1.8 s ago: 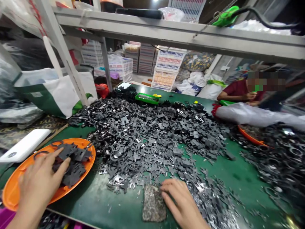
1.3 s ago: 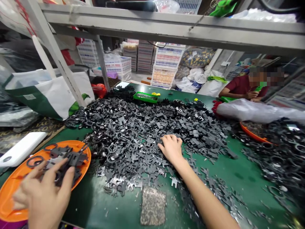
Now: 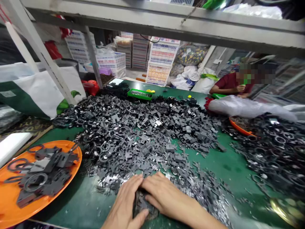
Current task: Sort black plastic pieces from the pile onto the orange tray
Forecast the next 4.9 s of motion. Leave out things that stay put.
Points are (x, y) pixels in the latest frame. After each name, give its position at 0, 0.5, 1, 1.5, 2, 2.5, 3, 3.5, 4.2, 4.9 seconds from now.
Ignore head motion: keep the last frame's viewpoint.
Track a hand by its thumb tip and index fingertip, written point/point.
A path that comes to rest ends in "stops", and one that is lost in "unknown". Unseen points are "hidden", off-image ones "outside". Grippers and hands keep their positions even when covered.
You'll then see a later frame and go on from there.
small forked black plastic piece: hidden (170, 177) (176, 184) (149, 182) (157, 196) (159, 196) (153, 208) (145, 201) (139, 182) (141, 182)
left hand: (141, 205)/(142, 181) (155, 180)/(157, 181) (169, 182)/(169, 176) (154, 184)/(153, 174) (152, 191)/(153, 187) (158, 198)/(156, 212) (144, 211)/(148, 209) (104, 189)/(107, 187) (128, 182)/(128, 179) (129, 174)/(127, 172)
right hand: (148, 194)/(141, 189) (170, 195)/(169, 197) (180, 195)/(176, 194) (177, 191)/(173, 190) (168, 200)/(162, 202) (162, 198)/(160, 191) (158, 208)/(161, 216) (151, 201)/(153, 206) (143, 180)/(144, 187) (147, 183)/(148, 191)

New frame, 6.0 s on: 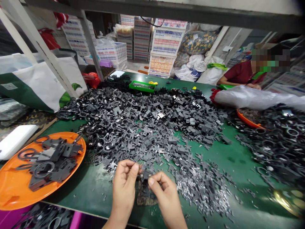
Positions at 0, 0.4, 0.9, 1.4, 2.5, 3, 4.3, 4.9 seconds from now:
small forked black plastic piece: (145, 177) (158, 189) (152, 188) (148, 182) hidden hidden hidden hidden
black plastic ring piece: hidden hidden hidden hidden (144, 164) (143, 168) (137, 190) (139, 191)
left hand: (137, 164)/(133, 166) (133, 163)/(134, 158) (142, 195)/(146, 180) (143, 196)/(153, 193) (136, 167)/(139, 157) (137, 164)/(140, 164) (147, 197)/(147, 181) (150, 200)/(148, 181)
right hand: (149, 177)/(151, 187) (161, 188)/(163, 198) (156, 189)/(157, 197) (156, 187)/(157, 190) (150, 165)/(149, 160) (143, 176)/(141, 160) (148, 191)/(142, 184) (149, 195)/(147, 192)

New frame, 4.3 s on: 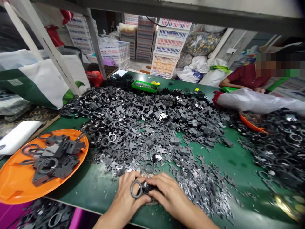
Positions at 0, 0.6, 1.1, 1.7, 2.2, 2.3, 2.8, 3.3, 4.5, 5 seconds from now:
black plastic base plate: hidden hidden (153, 205) (153, 200) (154, 199) (154, 199) (154, 198) (155, 195) (149, 197) (70, 137)
black plastic ring piece: (138, 189) (141, 191) (145, 186) (148, 171) (149, 170) (149, 170) (147, 172) (150, 175) (146, 181) (62, 120)
left hand: (148, 197)/(148, 181) (151, 199)/(150, 181) (147, 193)/(148, 188) (147, 192)/(150, 187) (147, 192)/(150, 186) (147, 192)/(149, 187) (148, 192)/(150, 187) (143, 186)/(141, 172) (145, 209)/(142, 188) (62, 129)/(61, 131)
right hand: (150, 191)/(144, 184) (151, 195)/(148, 192) (148, 187)/(146, 187) (152, 181)/(154, 187) (153, 183)/(153, 186) (153, 183)/(154, 187) (152, 184)/(154, 186) (155, 146)/(154, 147) (152, 206)/(146, 191) (145, 192)/(140, 188)

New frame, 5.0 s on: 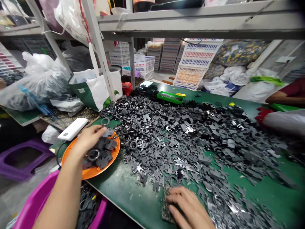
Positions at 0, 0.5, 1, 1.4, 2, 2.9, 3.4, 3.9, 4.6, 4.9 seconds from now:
black plastic base plate: (109, 136) (113, 141) stops
black plastic ring piece: (105, 122) (115, 127) stops
flat black plastic plate: hidden hidden hidden (181, 148) (208, 185) stops
black plastic base plate: hidden hidden hidden hidden hidden (178, 197) (181, 214) (180, 213) (180, 213) hidden
small forked black plastic piece: hidden hidden hidden hidden hidden hidden hidden (145, 180) (178, 209) (182, 212)
right hand: (173, 207)/(167, 201) (188, 184)/(185, 183) (176, 143)/(176, 141) (188, 146)/(185, 149) (214, 184)/(208, 179) (200, 201)/(196, 201) (217, 222)/(213, 220) (209, 223)/(206, 224) (193, 221)/(192, 225) (189, 218)/(186, 217)

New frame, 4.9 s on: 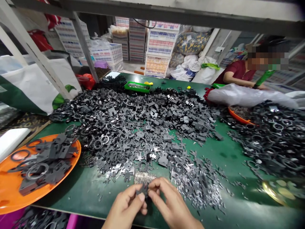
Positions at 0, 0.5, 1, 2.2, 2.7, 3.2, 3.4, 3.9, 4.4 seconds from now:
left hand: (146, 193)/(150, 194) (144, 192)/(145, 185) (142, 198)/(147, 184) (152, 198)/(148, 189) (149, 198)/(147, 189) (151, 199)/(148, 191) (148, 195)/(145, 192) stops
right hand: (152, 192)/(149, 192) (154, 188)/(153, 185) (153, 190)/(151, 187) (152, 193)/(149, 192) (153, 193)/(151, 194) (152, 190)/(154, 193) (151, 192)/(151, 196) (154, 192)/(152, 202) (153, 196)/(151, 204)

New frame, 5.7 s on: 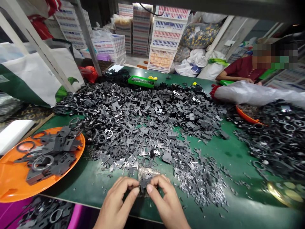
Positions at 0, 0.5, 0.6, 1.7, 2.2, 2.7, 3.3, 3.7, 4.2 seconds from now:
black plastic base plate: hidden (154, 182) (154, 182) (152, 186) (152, 183) (153, 188) (155, 195) (156, 200) (155, 196)
small forked black plastic piece: (143, 184) (154, 191) (157, 190) (155, 181) hidden hidden hidden hidden hidden
black plastic ring piece: (153, 154) (153, 154) (153, 154) (153, 154) (154, 155) (142, 177) (142, 185) (143, 187) (154, 171)
left hand: (136, 189)/(138, 186) (143, 195)/(151, 185) (143, 193)/(149, 176) (146, 189)/(155, 184) (143, 185)/(145, 172) (149, 177)/(147, 181) (147, 189)/(148, 177) (147, 187)/(150, 183) (146, 187)/(149, 185)
right hand: (149, 185)/(151, 194) (157, 193)/(161, 203) (159, 190)/(163, 201) (161, 183)/(160, 183) (152, 156)/(151, 154) (155, 183)/(151, 178) (153, 186)/(152, 186) (150, 188)/(143, 179) (158, 173)/(149, 168)

